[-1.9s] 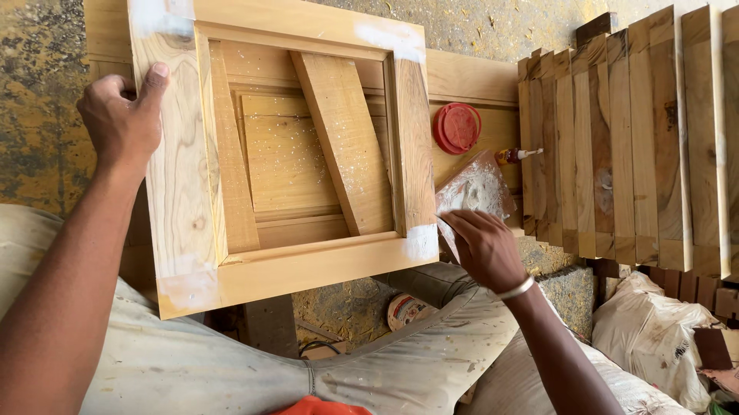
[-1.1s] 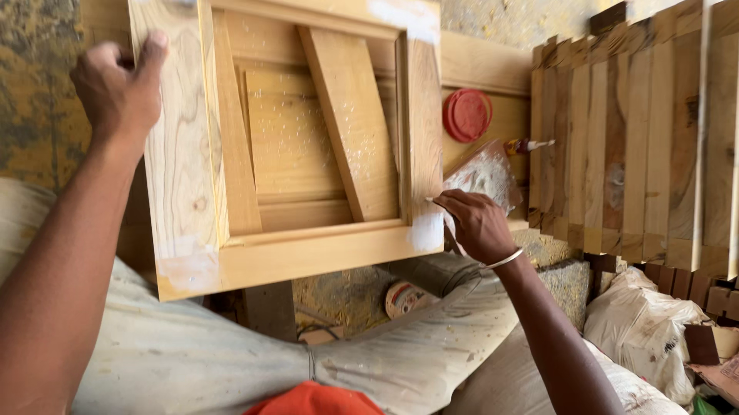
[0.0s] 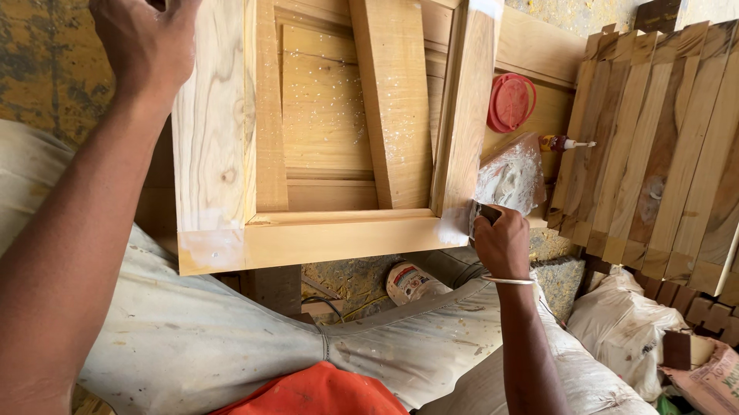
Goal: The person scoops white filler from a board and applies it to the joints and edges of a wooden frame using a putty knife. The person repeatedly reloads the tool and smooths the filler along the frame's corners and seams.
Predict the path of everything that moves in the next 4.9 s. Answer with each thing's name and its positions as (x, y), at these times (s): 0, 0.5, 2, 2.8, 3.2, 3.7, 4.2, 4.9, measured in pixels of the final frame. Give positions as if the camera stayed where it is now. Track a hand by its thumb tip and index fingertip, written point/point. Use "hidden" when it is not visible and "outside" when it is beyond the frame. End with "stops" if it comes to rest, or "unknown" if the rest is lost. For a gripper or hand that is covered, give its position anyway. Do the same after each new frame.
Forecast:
square wooden frame: (335, 104) (338, 109) (297, 110) (283, 78) (281, 77) (243, 86) (246, 73) (252, 86)
metal putty knife: (480, 216) (475, 216) (473, 218) (470, 209) (474, 265) (456, 208) (487, 267) (459, 195)
left hand: outside/(168, 14) outside/(175, 7) outside/(136, 40) outside outside outside outside outside
right hand: (484, 223)/(479, 234) (477, 222)/(474, 228) (473, 221)/(464, 212) (472, 227)/(467, 224) (485, 267)/(476, 259) (461, 209)/(452, 197) (490, 271)/(478, 261) (463, 198)/(450, 189)

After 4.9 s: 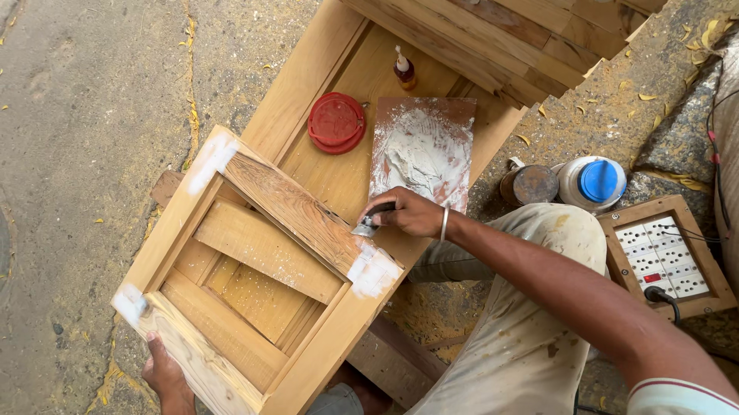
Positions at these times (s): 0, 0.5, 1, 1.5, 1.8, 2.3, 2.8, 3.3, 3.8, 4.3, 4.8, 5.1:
square wooden frame: (254, 286) (259, 284) (251, 281) (258, 255) (216, 301) (260, 274) (271, 257) (261, 261) (246, 287) outside outside outside
metal putty knife: (371, 220) (424, 231) (368, 220) (472, 259) (479, 253) (434, 272) (424, 287) (412, 298) (421, 287) (437, 295) (439, 296) (437, 289)
left hand: (148, 334)/(169, 333) (148, 341)/(168, 338) (138, 335)/(160, 332) (144, 322)/(145, 334) (206, 385)/(220, 374) (361, 361)/(318, 328) (348, 327)/(327, 303) (337, 327)/(318, 300) (304, 361)/(298, 324) outside outside outside
right hand: (371, 222)/(362, 224) (424, 238)/(409, 235) (366, 224)/(359, 229) (482, 268)/(467, 257) (476, 257)/(466, 242) (436, 277)/(422, 254) (429, 291)/(414, 265) (414, 303)/(400, 291) (428, 294)/(412, 282) (449, 304)/(428, 292) (446, 304)/(426, 291) (440, 295)/(421, 284)

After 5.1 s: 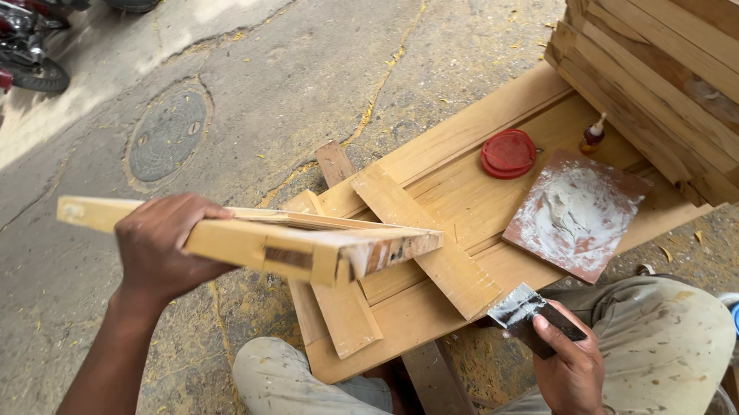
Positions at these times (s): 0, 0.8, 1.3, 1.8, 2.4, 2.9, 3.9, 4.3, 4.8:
square wooden frame: (266, 234) (298, 174) (291, 188) (280, 213) (363, 252) (372, 237) (365, 273) (376, 284) (354, 273)
metal putty knife: (532, 318) (649, 242) (612, 230) (603, 232) (603, 232) (603, 232) (606, 233) (632, 205) (648, 187)
left hand: (258, 241)/(223, 222) (281, 192)/(266, 152) (274, 191)/(225, 156) (285, 110)/(226, 125) (371, 137)/(346, 164) (376, 157)/(351, 177) (436, 236)/(424, 240) (481, 246)/(416, 234) (391, 274)/(387, 230)
right hand: (540, 316)/(522, 303) (643, 240)/(642, 237) (622, 206)/(653, 200) (465, 252)/(462, 215) (478, 235)/(493, 239) (492, 210)/(500, 218) (611, 233)/(636, 209) (644, 205)/(646, 202) (664, 188)/(672, 170)

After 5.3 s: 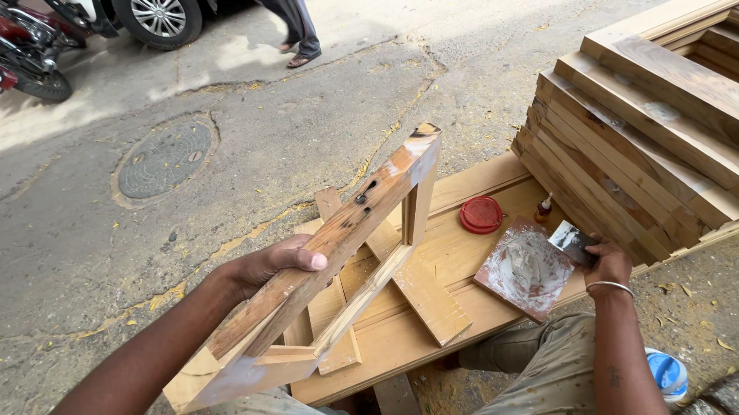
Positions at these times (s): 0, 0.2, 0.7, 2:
metal putty knife: (574, 242) (574, 245) (561, 243) (347, 206)
left hand: (315, 259)/(338, 253) (312, 264)/(335, 258) (290, 275)/(301, 275) (312, 304)/(353, 294)
right hand: (591, 242)/(590, 231) (593, 239)/(590, 231) (570, 251)/(560, 244) (389, 237)/(370, 224)

